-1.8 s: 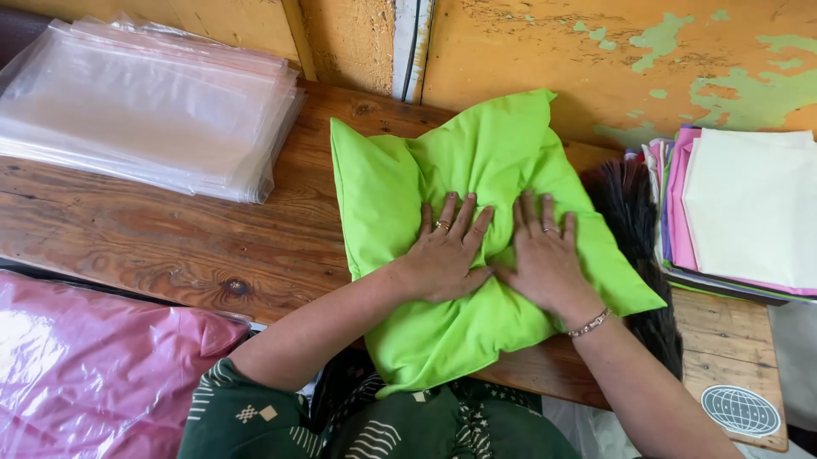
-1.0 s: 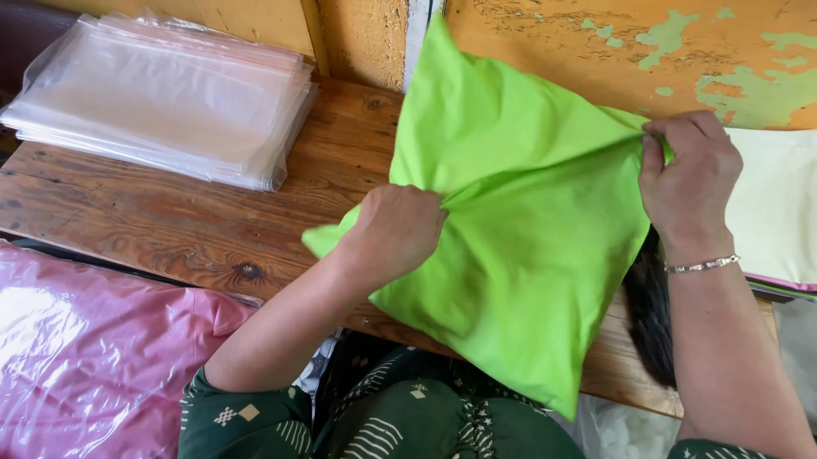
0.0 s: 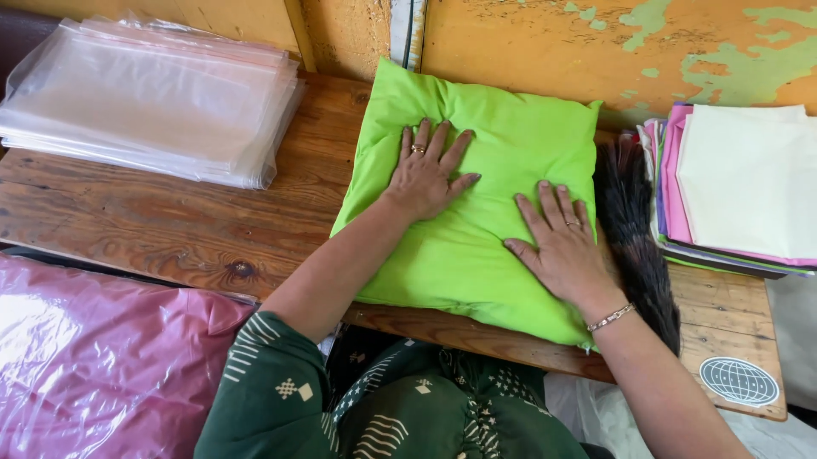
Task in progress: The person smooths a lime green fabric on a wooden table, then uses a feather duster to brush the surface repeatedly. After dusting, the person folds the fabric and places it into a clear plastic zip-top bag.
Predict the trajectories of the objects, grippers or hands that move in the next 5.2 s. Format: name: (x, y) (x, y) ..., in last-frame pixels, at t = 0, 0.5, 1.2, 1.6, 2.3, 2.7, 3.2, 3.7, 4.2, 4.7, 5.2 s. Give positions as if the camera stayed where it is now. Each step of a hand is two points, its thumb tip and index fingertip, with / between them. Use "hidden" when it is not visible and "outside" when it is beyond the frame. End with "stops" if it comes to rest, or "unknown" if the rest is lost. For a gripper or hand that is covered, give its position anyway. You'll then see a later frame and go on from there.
lime green cushion: (475, 204) (470, 206) (492, 186) (491, 193) (482, 234) (487, 241) (481, 254) (498, 204) (463, 191) (480, 225) (491, 222)
left hand: (478, 175)/(469, 133) (419, 269)/(434, 218) (462, 246)/(467, 170) (465, 239)/(462, 209) (482, 208)/(474, 148) (445, 183)/(425, 163) (478, 200)/(472, 159) (454, 117)/(442, 117) (438, 189)/(412, 143) (466, 177)/(439, 133) (465, 193)/(471, 169)
right hand: (507, 242)/(520, 198) (558, 305)/(536, 267) (554, 265)/(555, 201) (509, 249)/(512, 211) (515, 226)/(513, 157) (541, 211)/(566, 189) (491, 195)/(506, 166) (543, 101)/(537, 78) (502, 264)/(495, 226) (536, 209)/(551, 165) (525, 193)/(537, 162)

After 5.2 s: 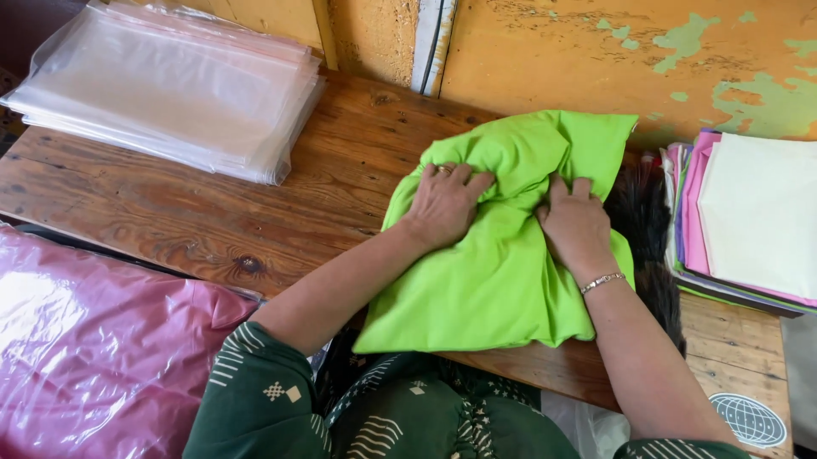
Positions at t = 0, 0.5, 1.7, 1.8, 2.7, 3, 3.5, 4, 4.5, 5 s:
lime green cushion: (504, 236) (480, 243) (475, 242) (474, 243) (473, 250) (478, 243) (469, 235) (463, 234) (468, 250) (511, 234)
dark feather duster: (648, 252) (648, 252) (669, 234) (685, 184) (483, 161) (383, 246) (498, 194) (586, 196) (534, 208) (481, 188)
left hand: (480, 205)/(488, 181) (505, 266)/(500, 199) (511, 258)/(510, 201) (513, 256)/(507, 196) (497, 274)/(492, 213) (487, 258)/(487, 216) (495, 269)/(485, 212) (493, 259)/(482, 200) (483, 272)/(472, 221) (506, 255)/(481, 195)
right hand: (541, 209)/(555, 178) (508, 213)/(515, 179) (693, 318)/(710, 278) (688, 292)/(713, 258) (540, 182)/(527, 167) (454, 262)/(428, 251) (560, 286)/(552, 247) (610, 271)/(619, 248) (602, 265)/(608, 248) (529, 240)/(529, 194)

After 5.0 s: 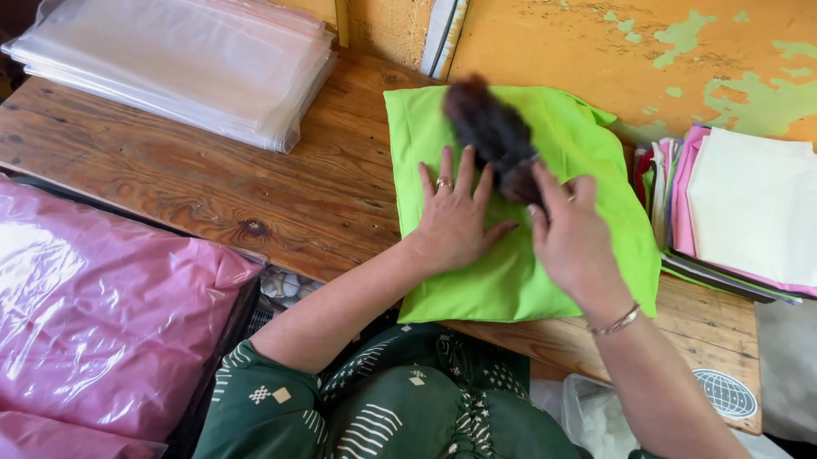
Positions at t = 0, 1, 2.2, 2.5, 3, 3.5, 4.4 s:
lime green cushion: (517, 207) (487, 251) (488, 242) (484, 254) (464, 218) (470, 220) (478, 195)
dark feather duster: (500, 147) (565, 173) (553, 179) (569, 201) (517, 78) (629, 201) (559, 232)
left hand: (512, 226)/(490, 168) (488, 212)/(477, 165) (483, 212)/(468, 164) (479, 198)/(463, 158) (454, 213)/(415, 222) (467, 195)/(449, 152) (480, 217)/(461, 168)
right hand: (534, 212)/(537, 167) (594, 269)/(595, 226) (587, 244)/(585, 217) (552, 276)/(586, 245) (558, 152)/(579, 118) (640, 265)/(642, 246) (597, 305)/(593, 277)

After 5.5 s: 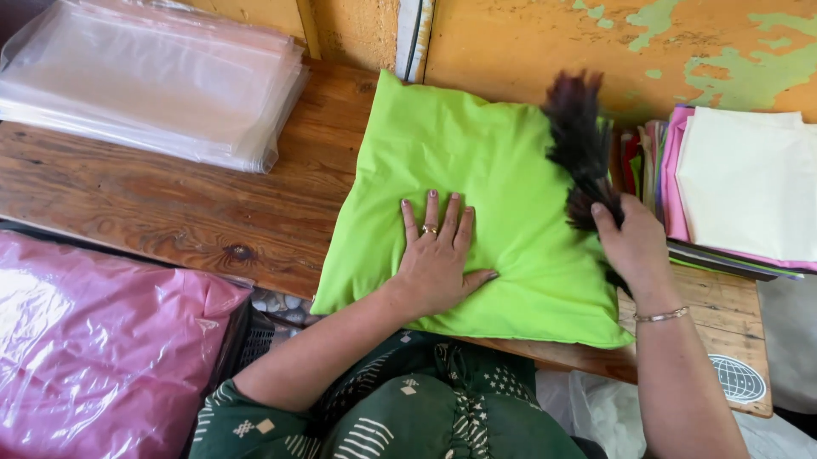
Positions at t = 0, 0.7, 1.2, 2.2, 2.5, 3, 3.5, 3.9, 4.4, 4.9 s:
lime green cushion: (470, 214) (417, 218) (468, 249) (467, 242) (462, 237) (467, 246) (470, 240) (500, 210) (492, 193) (494, 191)
dark feather duster: (587, 159) (542, 216) (560, 267) (476, 171) (409, 214) (488, 156) (575, 198) (585, 139) (524, 224) (553, 228)
left hand: (496, 276)/(467, 211) (427, 201)/(396, 156) (484, 268)/(484, 191) (480, 288)/(466, 224) (494, 289)/(466, 234) (464, 257)/(439, 199) (432, 209)/(389, 162) (428, 170)/(407, 132) (479, 240)/(454, 172) (473, 249)/(466, 209)
right hand: (595, 208)/(608, 200) (561, 291)/(573, 278) (611, 336)/(620, 315) (531, 195)/(519, 180) (480, 249)/(461, 236) (540, 207)/(539, 196) (608, 237)/(615, 236) (609, 221)/(631, 193) (575, 296)/(565, 270) (604, 287)/(601, 274)

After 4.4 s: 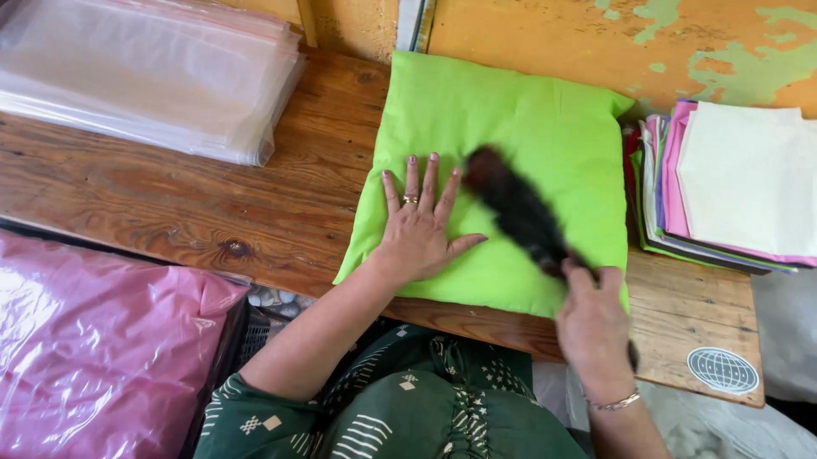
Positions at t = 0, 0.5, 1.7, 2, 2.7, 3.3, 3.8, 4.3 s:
lime green cushion: (495, 189) (497, 186) (464, 215) (474, 218) (466, 216) (473, 220) (472, 216) (472, 206)
dark feather duster: (526, 219) (555, 223) (597, 157) (423, 209) (505, 113) (557, 161) (536, 201) (618, 250)
left hand: (482, 237)/(456, 167) (476, 246)/(468, 205) (518, 259)/(515, 202) (515, 263)/(514, 204) (515, 263)/(513, 197) (487, 197)/(461, 155) (396, 160)/(409, 132) (410, 160)/(427, 136)
right hand: (577, 291)/(567, 265) (607, 282)/(603, 269) (633, 216)/(632, 192) (493, 207)/(469, 207) (539, 155)/(532, 144) (596, 225)/(594, 214) (583, 272)/(580, 262) (641, 325)/(653, 312)

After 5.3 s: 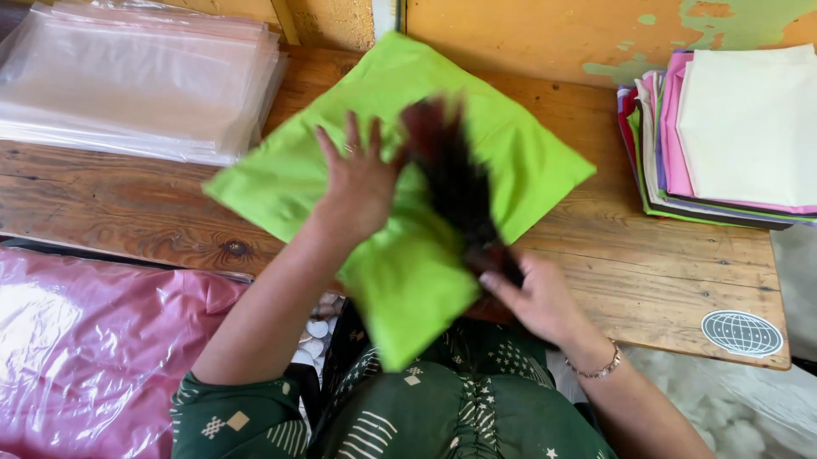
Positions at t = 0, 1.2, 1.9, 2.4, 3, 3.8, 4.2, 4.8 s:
lime green cushion: (402, 185) (469, 184) (462, 175) (465, 177) (468, 192) (465, 174) (463, 176) (477, 231)
dark feather duster: (460, 191) (522, 105) (376, 185) (525, 115) (476, 187) (591, 136) (568, 133) (584, 163)
left hand: (403, 174)/(408, 147) (518, 195)/(493, 137) (503, 245)/(494, 190) (472, 141)/(456, 103) (454, 166)/(448, 139) (436, 126)/(419, 82) (436, 130)/(423, 95) (469, 163)/(458, 117)
right hand: (488, 279)/(488, 266) (579, 173)/(578, 144) (437, 203)/(425, 194) (580, 198)/(572, 156) (543, 243)/(526, 210) (638, 201)/(633, 175) (600, 202)/(603, 175) (628, 246)/(637, 206)

